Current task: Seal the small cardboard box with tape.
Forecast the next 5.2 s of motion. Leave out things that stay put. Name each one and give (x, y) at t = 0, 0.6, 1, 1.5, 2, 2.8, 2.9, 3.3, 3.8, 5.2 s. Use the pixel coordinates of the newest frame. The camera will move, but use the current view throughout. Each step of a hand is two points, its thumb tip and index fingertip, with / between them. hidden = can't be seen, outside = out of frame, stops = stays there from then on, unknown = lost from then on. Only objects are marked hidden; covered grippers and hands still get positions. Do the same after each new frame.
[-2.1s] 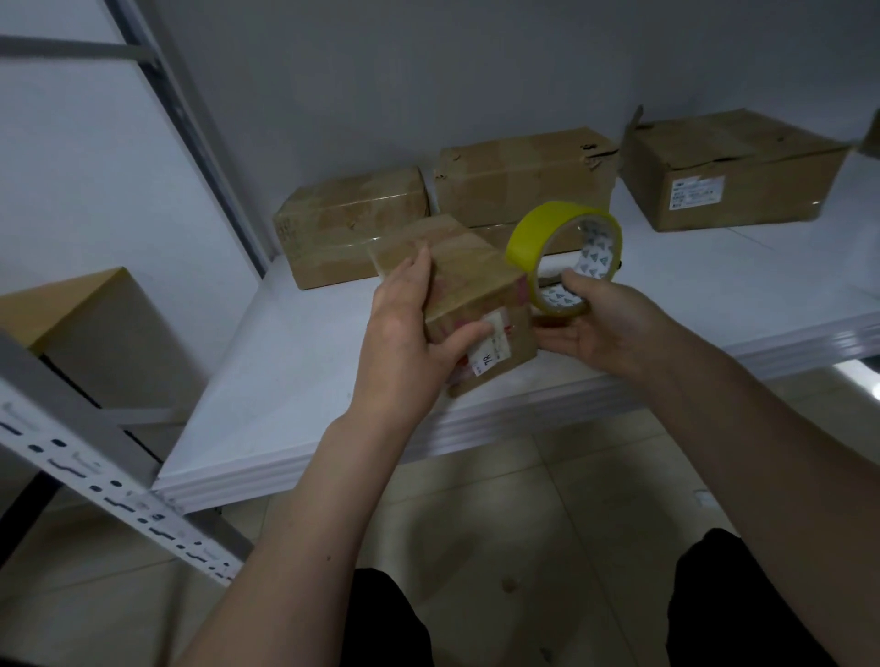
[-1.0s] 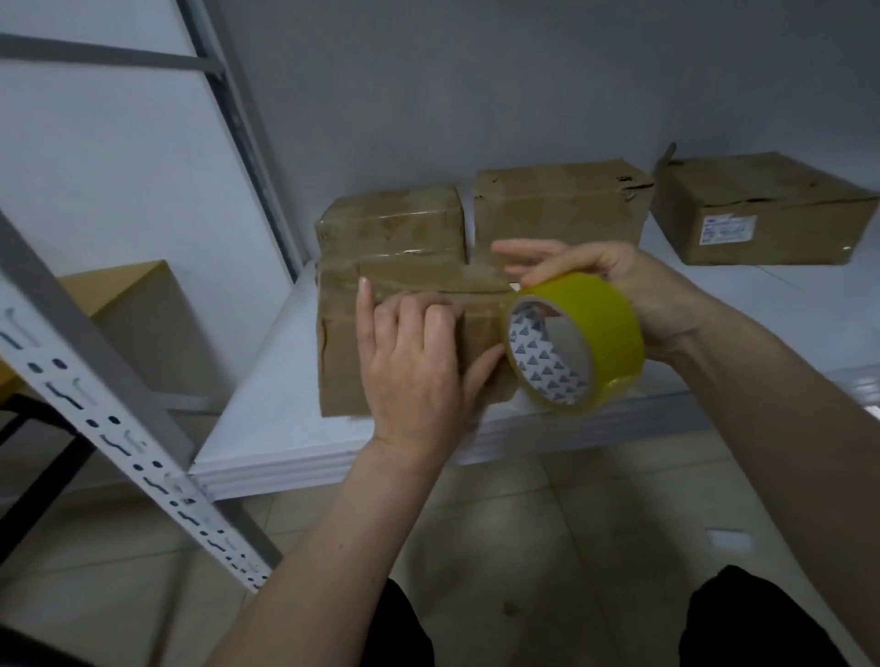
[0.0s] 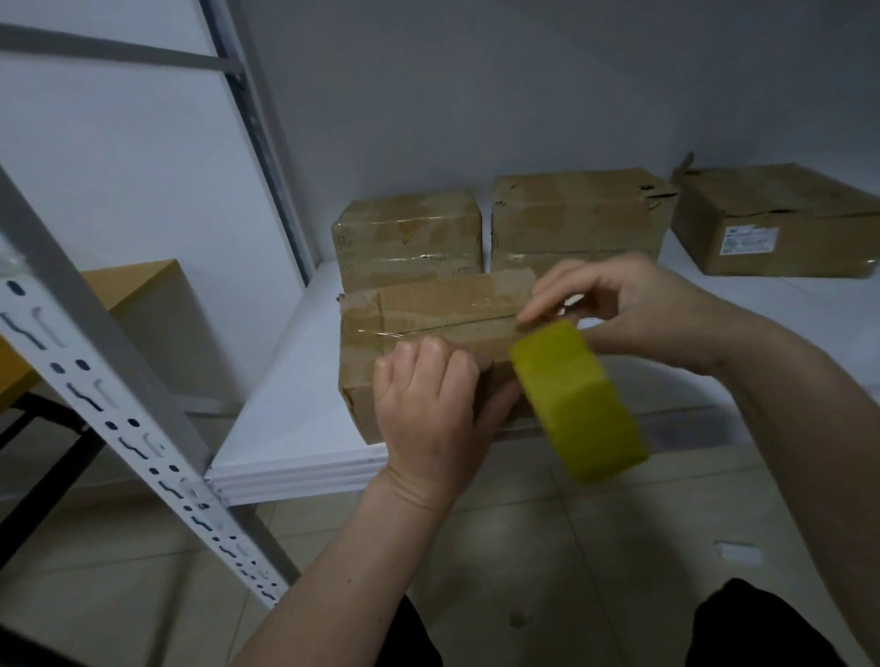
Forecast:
small cardboard box with shipping label and red-printed tape: (440, 351) (448, 352) (447, 353) (443, 353) (454, 348) (494, 366) stops
yellow tape roll: (577, 400) (559, 374) (565, 381) (578, 339) (545, 233) (560, 226) (559, 228) (540, 225) (544, 229) (550, 218)
black-handled scissors: (660, 307) (660, 307) (660, 307) (660, 307) (660, 307) (634, 312) (632, 312) (625, 313) (623, 313) (643, 288)
left hand: (514, 360)/(466, 369) (510, 339)/(479, 328) (515, 347)/(484, 328) (517, 346)/(504, 311) (514, 291)/(518, 283) (518, 291)/(516, 230) (529, 293)/(523, 218) (588, 286)/(548, 223) (581, 249)/(548, 234) (594, 218)/(543, 204)
right hand: (540, 351)/(519, 319) (510, 333)/(492, 297) (525, 342)/(500, 306) (527, 312)/(540, 311) (540, 239)/(530, 238) (542, 258)/(539, 257) (530, 257)/(536, 257) (625, 283)/(622, 297) (643, 325)/(649, 311) (646, 328)/(633, 313)

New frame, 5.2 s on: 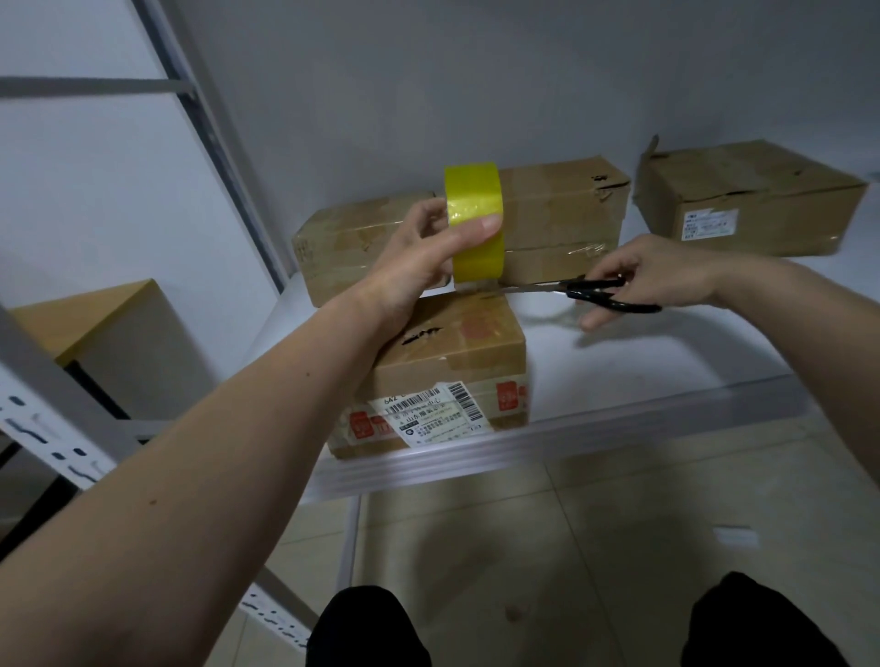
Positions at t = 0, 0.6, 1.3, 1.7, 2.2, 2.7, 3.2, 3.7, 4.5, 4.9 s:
yellow tape roll: (474, 223) (468, 220) (468, 217) (465, 215) (425, 186) (361, 179) (305, 229) (294, 234) (313, 233) (319, 232)
black-handled scissors: (567, 287) (553, 274) (526, 278) (514, 278) (515, 281) (550, 318) (519, 348) stops
left hand: (506, 221)/(475, 207) (493, 223)/(469, 204) (489, 219)/(466, 205) (489, 218)/(465, 204) (446, 175)/(422, 185) (377, 151)/(364, 176) (312, 203)/(320, 223) (309, 205)/(304, 230) (341, 211)/(312, 228) (346, 213)/(315, 229)
right hand: (579, 326)/(575, 310) (572, 310)/(590, 287) (541, 323)/(576, 286) (534, 318)/(565, 278) (535, 321)/(573, 286) (576, 349)/(605, 337) (434, 309)/(434, 280) (433, 310)/(422, 305) (438, 300)/(412, 297) (443, 303)/(394, 290)

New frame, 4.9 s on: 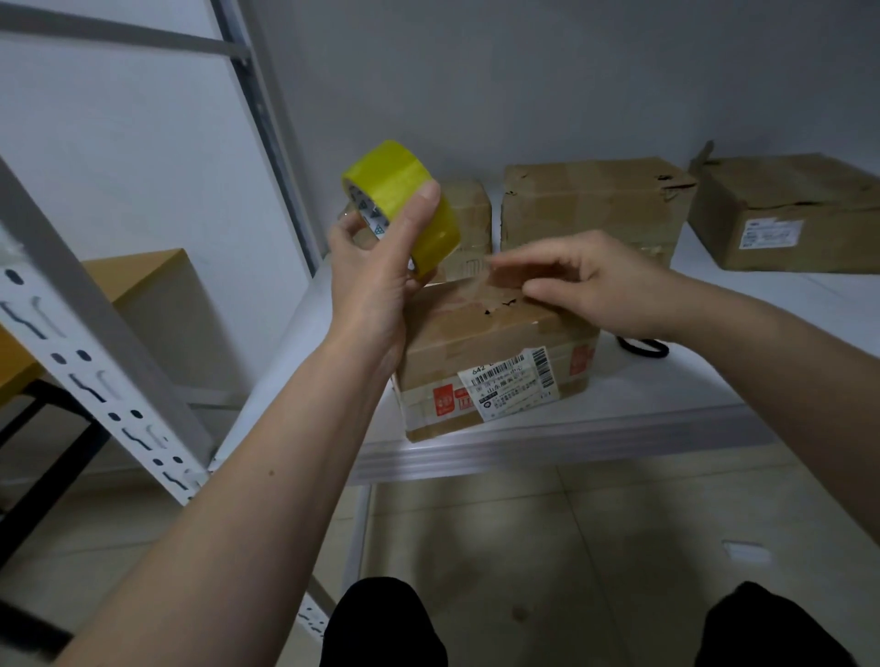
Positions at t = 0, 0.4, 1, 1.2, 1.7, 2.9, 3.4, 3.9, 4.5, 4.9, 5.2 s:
yellow tape roll: (401, 206) (401, 205) (520, 162) (541, 157) (558, 194) (585, 224) (576, 232) stops
left hand: (441, 187)/(391, 204) (428, 187)/(393, 207) (521, 202)/(549, 197) (527, 271)/(540, 248) (462, 277)/(462, 279) (465, 269)/(454, 292) (469, 280)/(439, 277) (552, 336)/(502, 302) (537, 374)/(490, 278) (597, 364)/(538, 267) (506, 357)/(445, 283)
right hand: (518, 290)/(477, 272) (534, 297)/(499, 298) (529, 135)/(515, 103) (560, 127)/(548, 105) (613, 175)/(575, 117) (601, 191)/(596, 205) (596, 214)/(582, 215) (597, 216)/(578, 219) (573, 226)/(573, 217) (584, 234)/(573, 227) (584, 237)/(573, 230)

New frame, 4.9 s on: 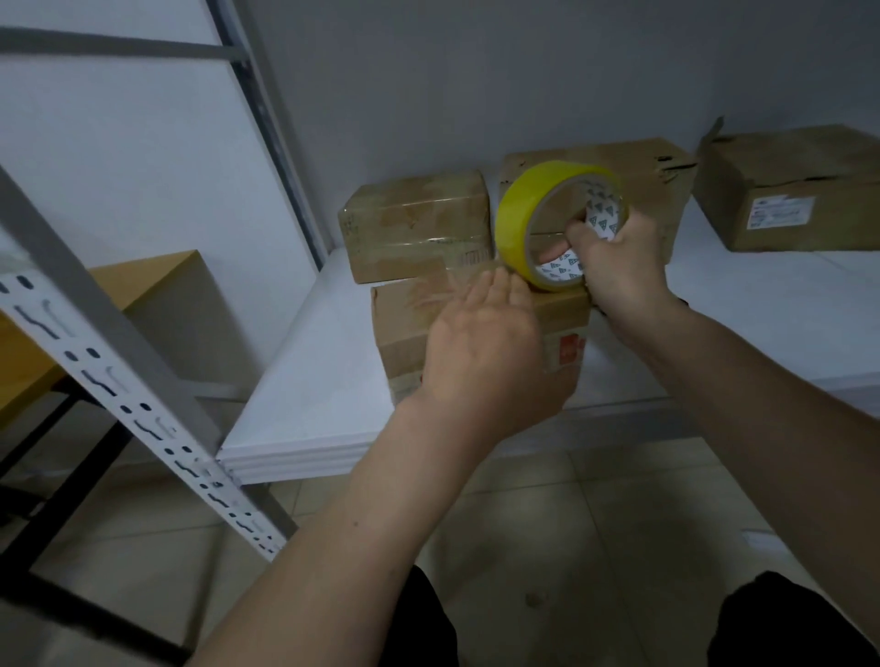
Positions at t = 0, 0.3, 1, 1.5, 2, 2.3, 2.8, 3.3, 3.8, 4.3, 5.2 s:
small cardboard box with shipping label and red-printed tape: (481, 337) (481, 339) (478, 344) (478, 340) (479, 339) (479, 340) (489, 307) (536, 288) (535, 293) (540, 293) (543, 286)
yellow tape roll: (561, 226) (562, 225) (562, 228) (563, 226) (614, 231) (629, 267) (637, 217) (520, 122) (519, 128) (518, 125) (578, 105)
left hand: (584, 353)/(525, 257) (493, 348)/(433, 276) (572, 358)/(507, 284) (546, 353)/(497, 254) (544, 349)/(492, 248) (546, 350)/(493, 249) (545, 314)/(486, 189) (580, 283)/(470, 202) (582, 297)/(482, 211) (581, 242)/(495, 163) (574, 250)/(496, 159)
right hand: (573, 222)/(562, 216) (574, 226)/(564, 219) (573, 230)/(564, 224) (561, 226)/(570, 234) (606, 244)/(602, 239) (614, 277)/(601, 280) (613, 246)/(598, 244) (550, 121)/(560, 181) (551, 115)/(582, 85) (522, 152)/(544, 192) (572, 85)/(581, 123)

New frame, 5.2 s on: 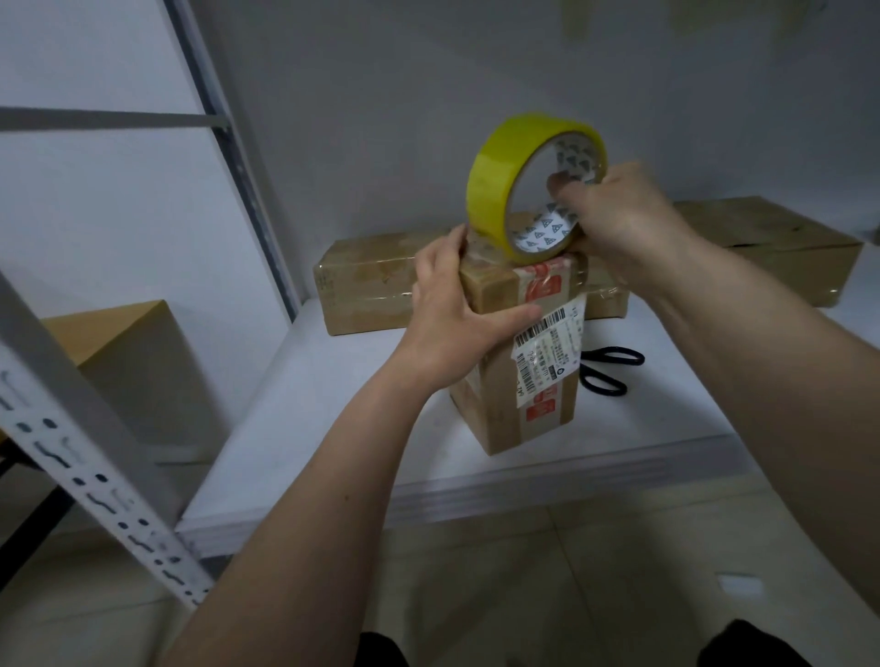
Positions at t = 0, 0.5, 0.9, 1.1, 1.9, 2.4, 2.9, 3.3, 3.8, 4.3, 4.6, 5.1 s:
small cardboard box with shipping label and red-printed tape: (512, 347) (512, 348) (513, 346) (513, 346) (516, 344) (515, 343) (517, 344) (520, 345) (518, 342) (498, 345) (529, 329) (526, 373)
yellow tape roll: (536, 188) (496, 199) (520, 183) (560, 181) (578, 181) (608, 188) (622, 208) (625, 232) (616, 249) (584, 239) (498, 212) (449, 310)
left hand: (539, 313)/(465, 228) (538, 311)/(476, 238) (532, 312)/(466, 229) (534, 311)/(456, 226) (532, 312)/(458, 226) (529, 311)/(457, 226) (531, 313)/(459, 225) (532, 314)/(461, 230) (585, 305)/(520, 250) (564, 304)/(516, 220) (547, 307)/(469, 221) (501, 391)/(465, 333)
right hand: (531, 174)/(540, 202) (517, 196)/(525, 226) (552, 176)/(570, 235) (576, 177)/(573, 210) (585, 203)/(581, 198) (607, 218)/(603, 216) (617, 226)/(600, 238) (621, 251)/(609, 258) (602, 277)/(588, 278) (544, 275)/(533, 285) (519, 201)/(510, 230) (457, 304)/(484, 334)

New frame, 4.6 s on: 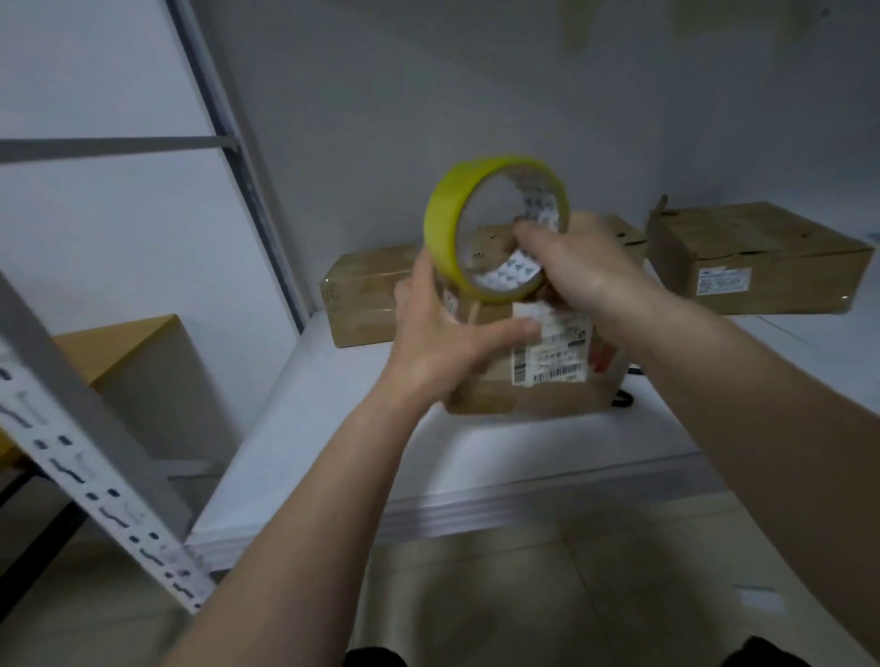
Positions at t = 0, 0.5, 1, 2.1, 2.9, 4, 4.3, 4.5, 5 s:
small cardboard box with shipping label and red-printed tape: (529, 344) (529, 386) (523, 391) (531, 390) (527, 387) (526, 383) stops
yellow tape roll: (496, 228) (451, 325) (509, 310) (536, 304) (579, 290) (594, 287) (631, 277) (628, 278) (655, 282)
left hand: (547, 322)/(469, 237) (504, 405)/(468, 347) (507, 406)/(476, 338) (556, 393)/(500, 329) (544, 396)/(484, 340) (583, 377)/(509, 302) (583, 373)/(508, 306) (583, 370)/(505, 297) (586, 371)/(507, 293)
right hand: (518, 217)/(509, 246) (459, 318)/(486, 348) (518, 298)/(522, 315) (547, 282)/(541, 288) (599, 277)/(602, 303) (612, 275)/(607, 301) (639, 266)/(622, 272) (635, 262)/(626, 275) (651, 267)/(640, 287)

